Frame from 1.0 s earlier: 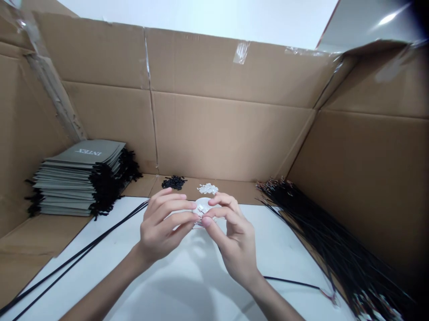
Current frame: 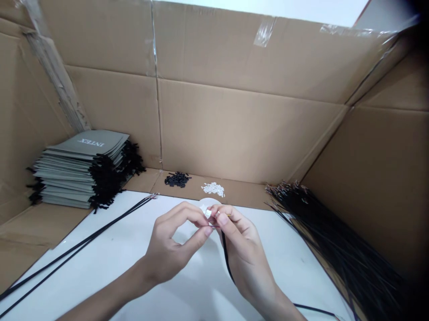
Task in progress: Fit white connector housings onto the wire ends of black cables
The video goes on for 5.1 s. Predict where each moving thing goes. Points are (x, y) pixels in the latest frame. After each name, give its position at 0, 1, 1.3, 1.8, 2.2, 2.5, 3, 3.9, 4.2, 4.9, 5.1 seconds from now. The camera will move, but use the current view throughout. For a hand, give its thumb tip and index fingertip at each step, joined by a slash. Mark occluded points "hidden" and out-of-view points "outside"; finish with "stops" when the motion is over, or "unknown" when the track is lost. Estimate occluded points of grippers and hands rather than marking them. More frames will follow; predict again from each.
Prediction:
black cable with wire ends: (231, 276) (252, 309) (250, 301) (250, 303) (300, 319) (281, 301) (248, 295) (245, 287) (251, 292) (249, 288) (253, 295)
small white connector housing: (208, 214) (211, 232) (211, 231) (211, 232) (212, 228) (212, 230) (213, 227) (208, 219) (206, 215) stops
left hand: (206, 224)/(208, 229) (210, 225)/(223, 246) (209, 225)/(224, 244) (211, 225)/(221, 247) (212, 226)/(213, 240) (215, 230)/(212, 242) (213, 225)/(214, 235) (210, 217)/(208, 228) (206, 212)/(205, 220) (200, 218)/(206, 222) (199, 219)/(208, 221)
right hand: (219, 215)/(215, 225) (220, 235)/(219, 241) (219, 236)/(219, 242) (219, 237)/(218, 243) (220, 234)/(216, 238) (223, 232)/(216, 239) (218, 225)/(217, 233) (213, 221)/(211, 226) (209, 225)/(209, 226) (210, 222)/(209, 223) (211, 222)/(208, 224)

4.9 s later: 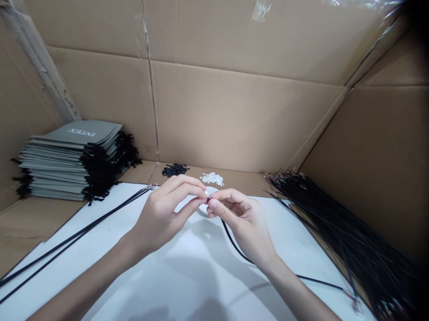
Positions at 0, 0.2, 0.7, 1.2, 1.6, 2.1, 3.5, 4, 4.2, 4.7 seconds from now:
black cable with wire ends: (253, 263) (257, 270) (263, 269) (304, 277) (263, 268) (268, 260) (250, 257) (268, 273) (271, 283) (254, 270)
small white connector housing: (207, 193) (207, 192) (208, 195) (205, 197) (204, 201) hidden (212, 209) (211, 207) (213, 207) (208, 203)
left hand: (199, 198)/(205, 201) (198, 200)/(207, 201) (204, 200)/(212, 203) (207, 204)/(207, 195) (207, 206)/(209, 205) (205, 220)/(214, 227) (208, 216)/(200, 211) (207, 233)/(211, 244) (211, 235)/(213, 248) (204, 208)/(210, 202)
right hand: (210, 201)/(208, 203) (210, 200)/(208, 203) (214, 202)/(210, 199) (213, 206)/(210, 203) (213, 205)/(209, 205) (218, 214)/(216, 222) (222, 207)/(223, 215) (217, 201)/(217, 211) (215, 200)/(215, 212) (216, 198)/(215, 207)

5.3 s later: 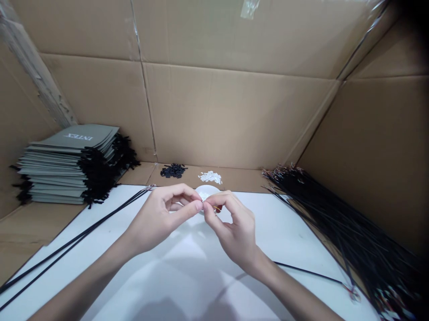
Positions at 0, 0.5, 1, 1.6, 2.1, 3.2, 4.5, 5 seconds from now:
black cable with wire ends: (276, 263) (280, 266) (252, 274) (259, 290) (252, 266) (318, 271) (320, 271) (316, 271)
small white connector housing: (202, 204) (195, 207) (192, 213) (199, 217) (201, 208) (210, 216) (212, 220) (209, 220)
left hand: (202, 203)/(205, 207) (194, 204)/(197, 211) (190, 205)/(190, 209) (187, 209)/(197, 209) (204, 212)/(204, 210) (211, 213)/(212, 222) (213, 219)/(217, 225) (205, 217)/(208, 226)
right hand: (207, 204)/(208, 213) (202, 207)/(202, 214) (195, 205)/(198, 217) (201, 210)/(206, 217) (211, 207)/(217, 221) (222, 219)/(228, 236) (224, 223)/(228, 239) (216, 221)/(220, 237)

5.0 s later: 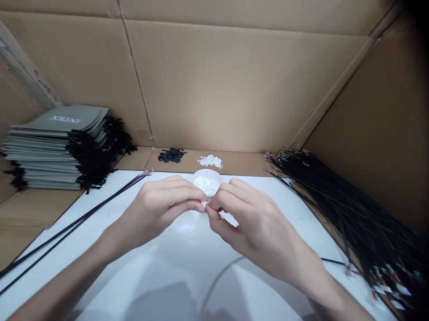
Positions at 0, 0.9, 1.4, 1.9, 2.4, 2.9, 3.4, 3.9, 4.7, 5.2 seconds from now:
black cable with wire ends: (324, 259) (252, 241) (251, 250) (245, 246) (237, 247) (247, 247) (249, 245) (241, 241) (254, 259) (252, 255)
small white connector housing: (204, 204) (193, 183) (192, 186) (193, 187) (198, 190) (200, 198) (206, 201) (205, 200) (206, 202) (201, 193)
left hand: (200, 202)/(203, 211) (193, 182)/(195, 186) (198, 196)/(196, 181) (192, 186)/(192, 193) (199, 189)/(199, 191) (198, 197)/(197, 199) (207, 199)/(203, 199) (207, 198)/(203, 198) (201, 197)/(208, 202) (197, 191)/(200, 194)
right hand: (212, 206)/(216, 222) (203, 196)/(204, 193) (203, 193)/(206, 201) (202, 193)/(202, 197) (204, 194)/(207, 202) (210, 205)/(216, 217) (214, 205)/(221, 217) (214, 205)/(218, 216) (205, 197)/(215, 214) (208, 195)/(211, 206)

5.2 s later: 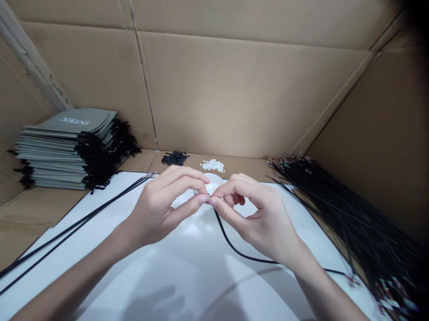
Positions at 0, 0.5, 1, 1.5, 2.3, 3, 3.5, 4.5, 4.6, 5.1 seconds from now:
black cable with wire ends: (258, 259) (260, 257) (257, 249) (259, 250) (250, 247) (260, 257) (259, 267) (257, 269) (259, 265) (258, 274)
small white connector housing: (207, 196) (206, 197) (210, 200) (210, 201) (210, 202) (202, 191) (213, 184) (213, 179) (210, 180) (209, 183)
left hand: (203, 194)/(207, 198) (208, 201)/(209, 195) (212, 203)/(207, 200) (211, 203)/(207, 202) (207, 203)/(213, 209) (205, 195)/(194, 188) (207, 195)/(201, 187) (201, 188)/(209, 187) (200, 188)/(209, 188) (198, 186)/(206, 190)
right hand: (214, 199)/(216, 210) (220, 196)/(227, 210) (220, 207)/(226, 219) (221, 206)/(225, 218) (217, 204)/(225, 217) (209, 202)/(199, 186) (211, 190)/(208, 186) (211, 180)/(205, 181) (209, 183)/(203, 186) (209, 185)/(205, 192)

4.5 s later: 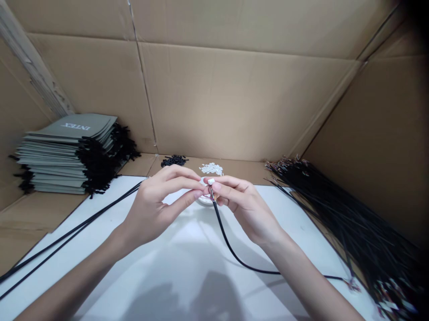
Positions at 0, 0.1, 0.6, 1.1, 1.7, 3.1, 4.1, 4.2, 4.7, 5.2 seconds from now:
black cable with wire ends: (255, 269) (256, 266) (256, 275) (256, 277) (255, 268) (249, 270) (251, 266) (252, 268) (253, 262) (241, 256)
small white connector housing: (211, 182) (209, 184) (207, 187) (206, 188) (204, 188) (203, 195) (205, 196) (206, 197) (204, 194) (204, 194)
left hand: (200, 191)/(207, 191) (199, 191)/(208, 191) (197, 189)/(205, 193) (197, 191)/(205, 193) (197, 192)/(204, 193) (204, 195)/(206, 198) stops
right hand: (210, 183)/(204, 185) (208, 186)/(202, 190) (208, 188)/(204, 195) (205, 192)/(200, 190) (206, 198)/(204, 202) (205, 203)/(212, 213) (207, 205)/(216, 217) (207, 205)/(216, 217) (204, 198)/(209, 212) (206, 197)/(205, 208)

